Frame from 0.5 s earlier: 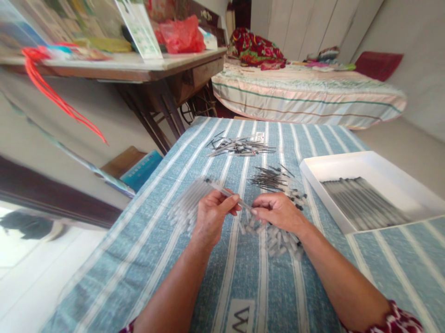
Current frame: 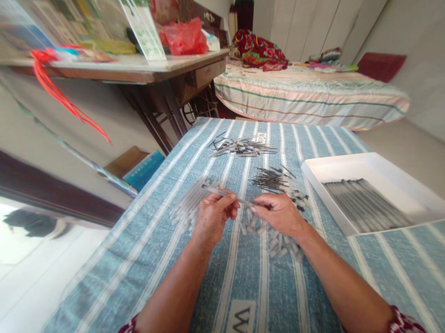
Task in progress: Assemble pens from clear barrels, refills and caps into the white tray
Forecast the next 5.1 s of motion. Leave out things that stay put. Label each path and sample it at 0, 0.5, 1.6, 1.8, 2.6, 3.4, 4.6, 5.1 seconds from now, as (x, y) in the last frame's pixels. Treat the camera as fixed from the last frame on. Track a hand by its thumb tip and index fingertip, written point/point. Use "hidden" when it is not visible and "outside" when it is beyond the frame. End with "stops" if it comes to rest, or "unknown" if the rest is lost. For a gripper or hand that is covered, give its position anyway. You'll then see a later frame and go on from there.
clear pen with black refill: (228, 196) (229, 197) (332, 174) (374, 186) (375, 191) hidden hidden hidden
clear pen barrel: hidden hidden hidden hidden hidden hidden (230, 194) (239, 193)
left hand: (237, 195)/(234, 197) (239, 196)/(234, 200) (251, 202)/(249, 208) (252, 203)/(250, 206) (254, 205)/(250, 207) (239, 197)/(238, 201) (231, 198)/(225, 203) (242, 195)/(238, 196)
right hand: (254, 209)/(254, 212) (253, 209)/(255, 217) (345, 185)/(341, 186) (391, 195)/(387, 197) (385, 198)/(384, 205) (300, 215)/(296, 219) (272, 185)/(273, 181) (273, 183)/(271, 183)

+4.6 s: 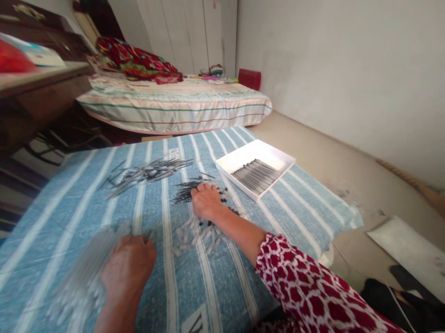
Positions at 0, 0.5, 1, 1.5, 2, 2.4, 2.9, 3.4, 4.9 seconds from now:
clear pen barrel: (148, 237) (158, 230) (162, 231) (162, 234) (166, 237) (164, 239) (164, 244) stops
black pen refill: hidden (185, 194) (179, 200) (185, 205) (184, 220) (181, 222) (177, 226) (176, 227) hidden
left hand: (150, 241)/(147, 250) (161, 230)/(159, 233) (171, 227)/(168, 220) (178, 229)/(176, 218) (183, 231)/(180, 222) (179, 231)/(179, 223) (174, 236)/(178, 228) (174, 239)/(179, 231) (174, 244)/(180, 242)
right hand: (194, 202)/(195, 197) (194, 199)/(194, 200) (189, 202)/(188, 201) (182, 204)/(188, 205) (187, 203)/(194, 205) (184, 204)/(194, 207) (180, 209)/(190, 210) (181, 210)/(191, 212) (175, 235)/(177, 235)

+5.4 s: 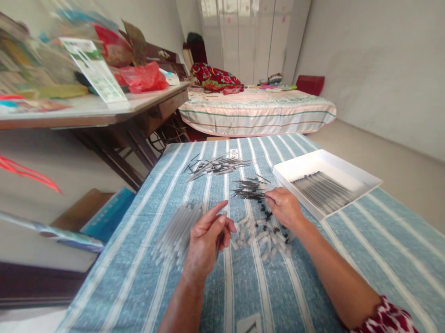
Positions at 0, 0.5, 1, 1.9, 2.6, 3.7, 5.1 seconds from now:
clear pen barrel: (217, 225) (227, 219) (242, 216) (244, 223) (242, 228) (240, 231) (240, 231)
left hand: (225, 217)/(227, 203) (234, 218)/(236, 212) (250, 222)/(248, 213) (250, 227)/(249, 222) (250, 231)/(249, 232) (249, 240)/(246, 242) (248, 242)/(247, 242)
right hand: (269, 197)/(265, 199) (265, 209)/(264, 213) (249, 213)/(245, 212) (253, 220)/(251, 218) (249, 225)/(248, 227) (249, 237)/(248, 236) (247, 229)/(253, 236)

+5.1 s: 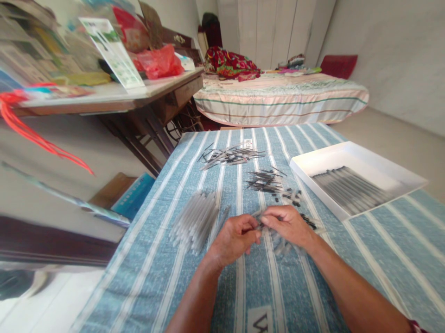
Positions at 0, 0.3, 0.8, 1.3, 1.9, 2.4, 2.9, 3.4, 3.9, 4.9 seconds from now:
clear pen barrel: (253, 222) (253, 222) (253, 222) (253, 222) (252, 218) (252, 216) (246, 220) (246, 221) (244, 219) (231, 207)
small black pen plug: hidden hidden hidden hidden hidden hidden hidden hidden (276, 203) (210, 199)
left hand: (261, 235)/(260, 234) (261, 235)/(260, 234) (261, 235)/(260, 236) (262, 235)/(260, 234) (256, 227)/(259, 232) (254, 226)/(254, 231) (255, 223)/(252, 229) (255, 224)/(252, 232) (254, 221)/(251, 229) (232, 203)/(228, 208)
right hand: (260, 221)/(266, 229) (260, 220)/(269, 232) (259, 226)/(261, 228) (260, 221)/(265, 232) (260, 218)/(262, 224) (260, 216)/(264, 223) (286, 193)/(282, 194) (276, 200)/(278, 204) (275, 203)/(272, 205) (261, 221)/(263, 223)

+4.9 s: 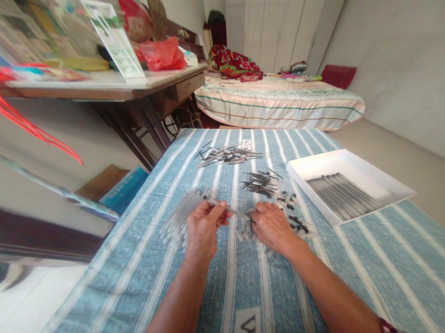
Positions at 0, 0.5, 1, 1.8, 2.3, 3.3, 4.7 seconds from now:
clear pen barrel: (226, 207) (225, 207) (224, 206) (226, 207) (227, 210) (229, 210) (348, 182)
small black pen plug: (205, 197) (201, 199) (198, 203) (200, 203) (201, 202) (204, 203) hidden
clear pen cap: (251, 216) (257, 211) (256, 208) (253, 211) (252, 215) (251, 216) hidden
left hand: (228, 203)/(223, 208) (225, 203)/(221, 204) (223, 203)/(217, 204) (225, 204)/(219, 205) (227, 205)/(224, 207) (231, 206)/(226, 209) (248, 210)/(245, 215)
right hand: (255, 223)/(256, 225) (263, 205)/(259, 206) (265, 208)/(263, 205) (259, 213)/(258, 210) (252, 221)/(250, 218) (249, 218)/(249, 219) (355, 187)/(352, 190)

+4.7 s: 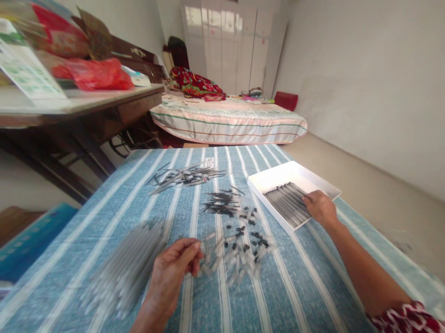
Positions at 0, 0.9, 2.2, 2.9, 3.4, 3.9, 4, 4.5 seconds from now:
clear pen barrel: hidden hidden (178, 251) (184, 249) (190, 253) stops
left hand: (203, 245)/(202, 250) (199, 247)/(199, 251) (176, 259)/(175, 264) (181, 254)/(185, 257) (194, 254)/(194, 256) (200, 252)/(199, 254) stops
right hand: (305, 197)/(303, 200) (268, 213)/(266, 214) (234, 223)/(234, 225) (236, 225)/(232, 227) (236, 229)/(231, 229) (233, 224)/(231, 228) (233, 221)/(229, 225) (232, 218)/(225, 220)

